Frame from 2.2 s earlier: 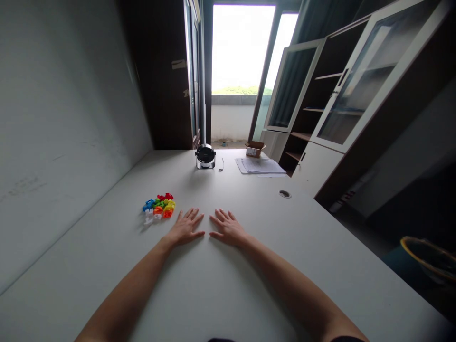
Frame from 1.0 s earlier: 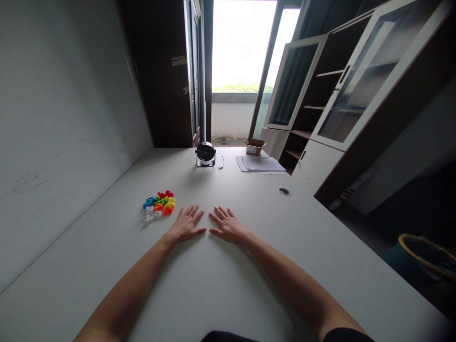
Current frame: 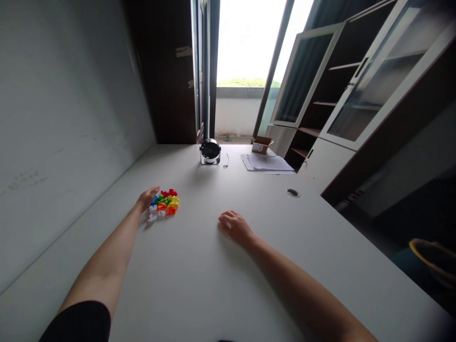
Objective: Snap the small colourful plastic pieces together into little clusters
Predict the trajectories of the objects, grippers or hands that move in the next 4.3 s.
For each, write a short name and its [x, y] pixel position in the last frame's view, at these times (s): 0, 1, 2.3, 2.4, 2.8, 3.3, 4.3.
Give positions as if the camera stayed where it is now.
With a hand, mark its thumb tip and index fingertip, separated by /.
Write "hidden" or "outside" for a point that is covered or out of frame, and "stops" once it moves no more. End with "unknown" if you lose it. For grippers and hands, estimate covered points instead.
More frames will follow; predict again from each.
pile of colourful plastic pieces: [163, 203] [204, 211] [199, 203] stops
small yellow plastic pieces: hidden hidden [212, 209] [212, 209] [213, 211] [215, 214] [219, 217]
left hand: [161, 190]/[162, 190] [206, 190]/[209, 194] [210, 212]/[215, 203] [210, 212]/[215, 203] [213, 213]/[216, 207] [213, 213]/[214, 212] [215, 215]/[215, 217]
right hand: [222, 223]/[219, 222] [224, 220]/[222, 221] [220, 207]/[216, 203] [220, 207]/[216, 203] [221, 206]/[217, 202] [225, 203]/[221, 203] [220, 220]/[219, 215]

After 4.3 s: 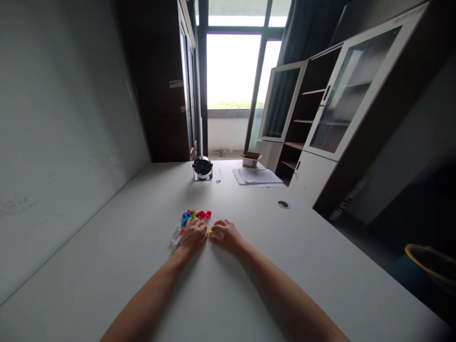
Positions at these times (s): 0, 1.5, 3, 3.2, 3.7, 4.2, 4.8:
left hand: [207, 232]/[208, 234] [210, 231]/[211, 227] [212, 231]/[214, 229] [210, 230]/[212, 227] stops
right hand: [213, 238]/[211, 232] [216, 225]/[216, 225] stops

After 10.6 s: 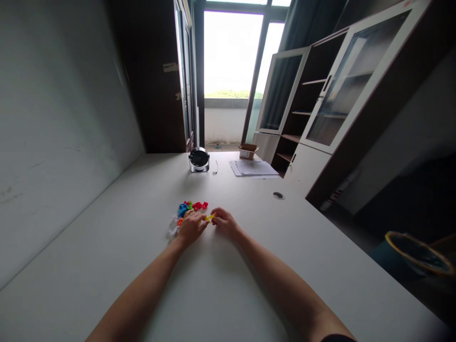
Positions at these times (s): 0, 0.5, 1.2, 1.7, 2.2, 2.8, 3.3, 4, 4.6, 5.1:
small yellow plastic pieces: [209, 218] [209, 218] [209, 221] [210, 220] [211, 219] [212, 220] [210, 218] [211, 218] [218, 209] [228, 206]
right hand: [213, 219]/[212, 215] [213, 220]/[212, 217] [212, 219]/[211, 218] [213, 220]/[211, 218] [213, 220]/[211, 218] [213, 221]/[211, 218] [212, 220]/[211, 218] [213, 220]/[211, 218] [220, 210]/[218, 208] [229, 209]/[226, 206]

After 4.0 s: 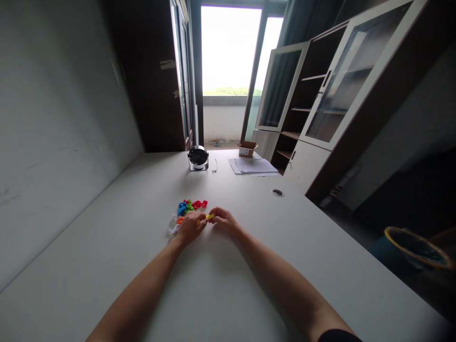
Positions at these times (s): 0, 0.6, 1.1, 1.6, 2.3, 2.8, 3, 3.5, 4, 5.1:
small yellow plastic pieces: [209, 217] [217, 207] [227, 204] [227, 202] [224, 200] [220, 196] stops
small yellow plastic pieces: hidden hidden hidden hidden [202, 212] [202, 212] [202, 212] [202, 212] [196, 216] [195, 205]
left hand: [207, 220]/[208, 220] [204, 218]/[205, 218] [201, 219]/[203, 219] [201, 219]/[202, 218] [202, 220]/[205, 217] [203, 221]/[206, 217] [202, 221]/[206, 216] [202, 219]/[203, 219] [193, 234]/[197, 224] [192, 208]/[192, 206]
right hand: [212, 218]/[210, 216] [219, 208]/[218, 206] [228, 206]/[225, 204] [228, 207]/[226, 203] [223, 210]/[220, 204] [220, 212]/[217, 208] stops

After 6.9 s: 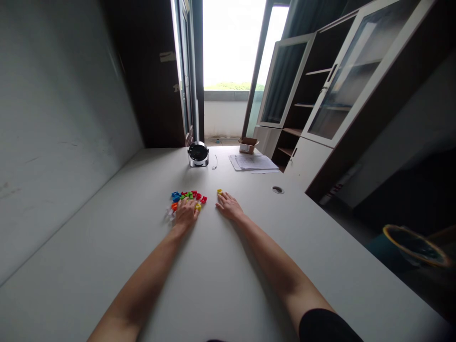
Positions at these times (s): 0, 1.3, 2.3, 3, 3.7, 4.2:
small yellow plastic pieces: [199, 206] [202, 206] [207, 206] stops
right hand: [217, 204]/[218, 195] [221, 200]/[220, 195] [211, 210]/[208, 207] [213, 209]/[212, 207] [213, 206]/[212, 210] [212, 205]/[210, 207]

